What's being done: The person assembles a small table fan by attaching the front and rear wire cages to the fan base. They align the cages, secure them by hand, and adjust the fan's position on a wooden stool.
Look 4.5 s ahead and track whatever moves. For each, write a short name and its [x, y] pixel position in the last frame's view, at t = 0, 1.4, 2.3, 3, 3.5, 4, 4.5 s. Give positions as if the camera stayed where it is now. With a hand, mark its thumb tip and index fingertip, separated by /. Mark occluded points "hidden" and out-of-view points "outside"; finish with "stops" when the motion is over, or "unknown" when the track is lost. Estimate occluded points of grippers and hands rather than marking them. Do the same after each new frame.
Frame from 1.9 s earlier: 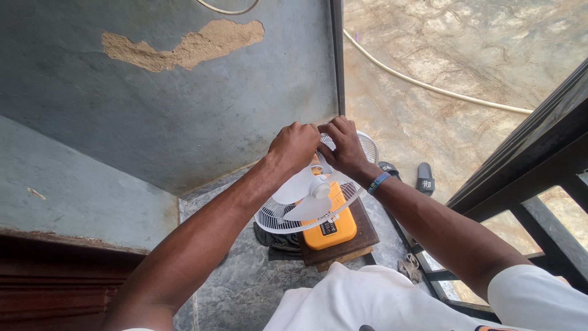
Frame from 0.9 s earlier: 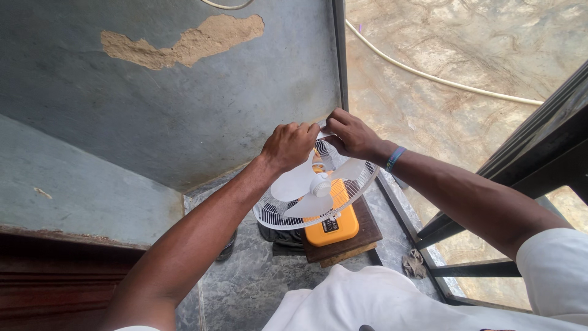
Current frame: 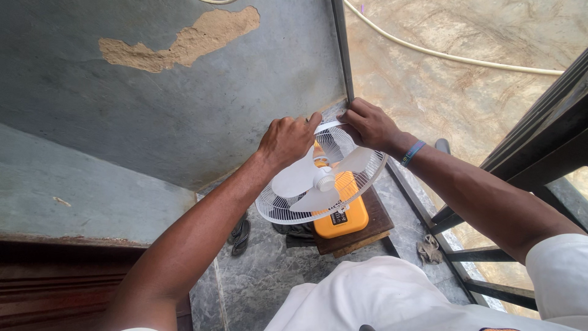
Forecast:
left hand: [315, 134]/[309, 127] [347, 120]/[346, 117] [348, 123]/[349, 114] [356, 126]/[353, 124] [349, 125]/[346, 126] [345, 122]/[345, 124] [344, 122]/[344, 124]
right hand: [340, 127]/[344, 121] [366, 132]/[361, 122] [359, 131]/[359, 119] [357, 135]/[356, 128] [363, 140]/[372, 138] [374, 153]/[376, 144] [371, 156]/[377, 149]

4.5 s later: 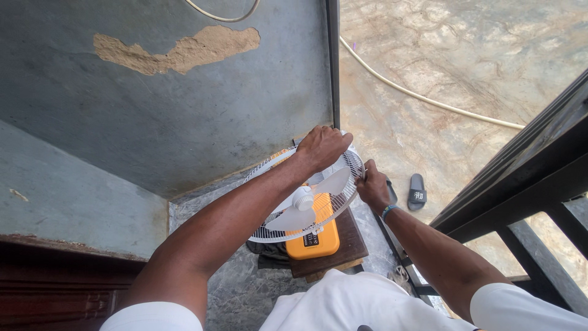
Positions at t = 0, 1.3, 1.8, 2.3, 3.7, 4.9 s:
orange table fan with white rear cage and rim: [302, 196] [305, 195] [307, 195] [312, 193] [324, 185] [325, 180]
left hand: [336, 142]/[336, 144] [305, 155]/[297, 150] [241, 219]/[235, 216] [249, 226]/[242, 225] [268, 230]/[259, 229] [276, 233]/[266, 229]
right hand: [357, 177]/[363, 171] [354, 194]/[353, 191] [348, 200]/[351, 191] [347, 205]/[352, 190] [326, 222]/[341, 211] [293, 234]/[294, 234]

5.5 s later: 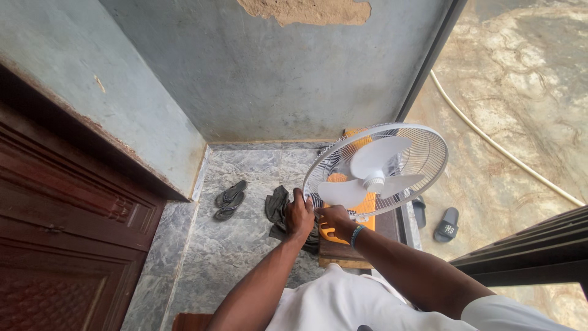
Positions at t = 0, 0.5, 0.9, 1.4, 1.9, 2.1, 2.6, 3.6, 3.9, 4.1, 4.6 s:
left hand: [311, 199]/[303, 195] [311, 197]/[305, 198] [309, 197]/[304, 200] [306, 193]/[301, 196] [307, 196]/[300, 199] [308, 195]/[302, 197] [308, 190]/[304, 184] [314, 186]/[304, 183] [316, 180]/[309, 180] stops
right hand: [316, 210]/[317, 216] [314, 212]/[314, 209] [315, 210]/[311, 197] [314, 213]/[305, 203] [311, 217]/[303, 205] [308, 217]/[305, 204] [318, 176]/[314, 163] [310, 179]/[311, 172] [312, 181]/[314, 174] [312, 177]/[318, 172] [312, 175]/[316, 172]

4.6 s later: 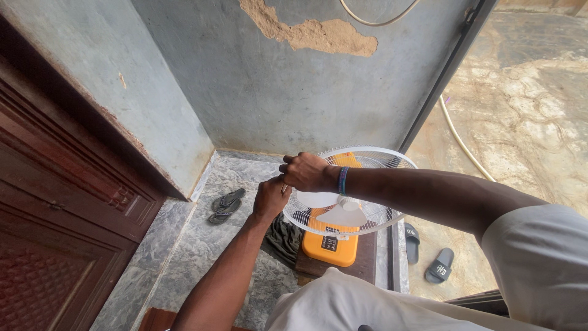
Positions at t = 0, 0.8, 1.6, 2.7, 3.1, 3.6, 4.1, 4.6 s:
left hand: [290, 184]/[287, 183] [285, 200]/[280, 191] [288, 211]/[280, 204] [286, 208]/[283, 212] [287, 206]/[283, 210] [287, 206]/[282, 211] [283, 196]/[278, 204] [281, 197]/[277, 200]
right hand: [286, 179]/[291, 177] [288, 180]/[297, 178] [288, 177]/[297, 175] [289, 175]/[294, 171] [301, 167]/[304, 166] [319, 159]/[323, 158] [317, 154]/[318, 151] [329, 158]/[332, 151]

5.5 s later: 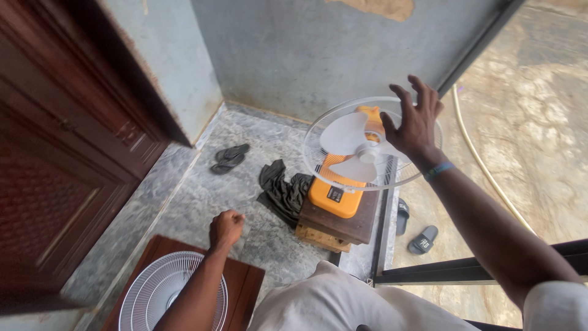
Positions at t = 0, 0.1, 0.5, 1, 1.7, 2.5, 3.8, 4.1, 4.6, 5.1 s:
white wire front fan cage with logo: [168, 296] [168, 296] [179, 317] outside [155, 322] [149, 322] [138, 197] [186, 180] [234, 156] [275, 162]
left hand: [244, 216]/[239, 218] [221, 237]/[218, 240] [183, 322]/[172, 321] outside outside outside/[198, 329] [40, 192]/[57, 206] [90, 175]/[128, 191] [154, 157]/[181, 177] [185, 138]/[203, 165]
right hand: [383, 118]/[391, 88] [366, 137]/[374, 109] [323, 249]/[318, 240] [355, 281]/[355, 275] [360, 292]/[360, 285] [346, 284]/[347, 277] [271, 180]/[268, 177] [303, 155]/[276, 158] [346, 117]/[333, 129] [373, 126]/[361, 130]

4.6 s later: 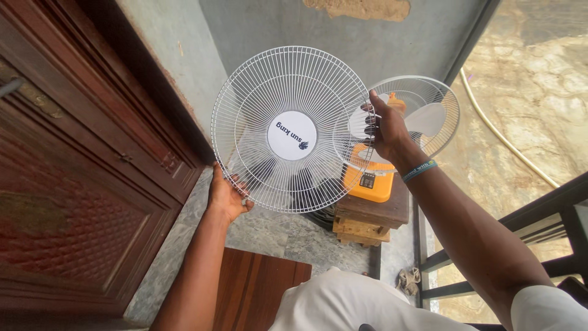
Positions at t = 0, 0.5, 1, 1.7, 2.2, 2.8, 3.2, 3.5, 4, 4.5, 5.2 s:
white wire front fan cage with logo: [292, 131] [321, 134] [326, 128] [390, 153] [400, 147] [420, 135] [463, 122] [448, 102] [425, 104] [412, 107] [392, 138]
orange table fan with white rear cage and rim: [393, 128] [393, 128] [393, 128] [393, 128] [393, 128] [393, 128] [393, 128] [373, 132] [369, 132] [377, 129] [374, 137]
left hand: [213, 161]/[236, 177] [236, 141]/[253, 163] [278, 47]/[262, 87] [415, 110]/[388, 86] [414, 152]/[429, 121] [398, 115]/[391, 95] [305, 154]/[309, 163] [327, 161]/[333, 171] [340, 151]/[346, 157] [346, 160]/[348, 164] [346, 167]/[355, 173]
right hand: [374, 93]/[363, 107] [400, 94]/[389, 104] [384, 145]/[400, 134] [409, 195]/[417, 194] [439, 170]/[494, 122] [433, 148]/[450, 120] [498, 109]/[528, 102] [494, 89]/[524, 87] [462, 93]/[480, 89] [445, 101]/[466, 99] [432, 108]/[448, 105]

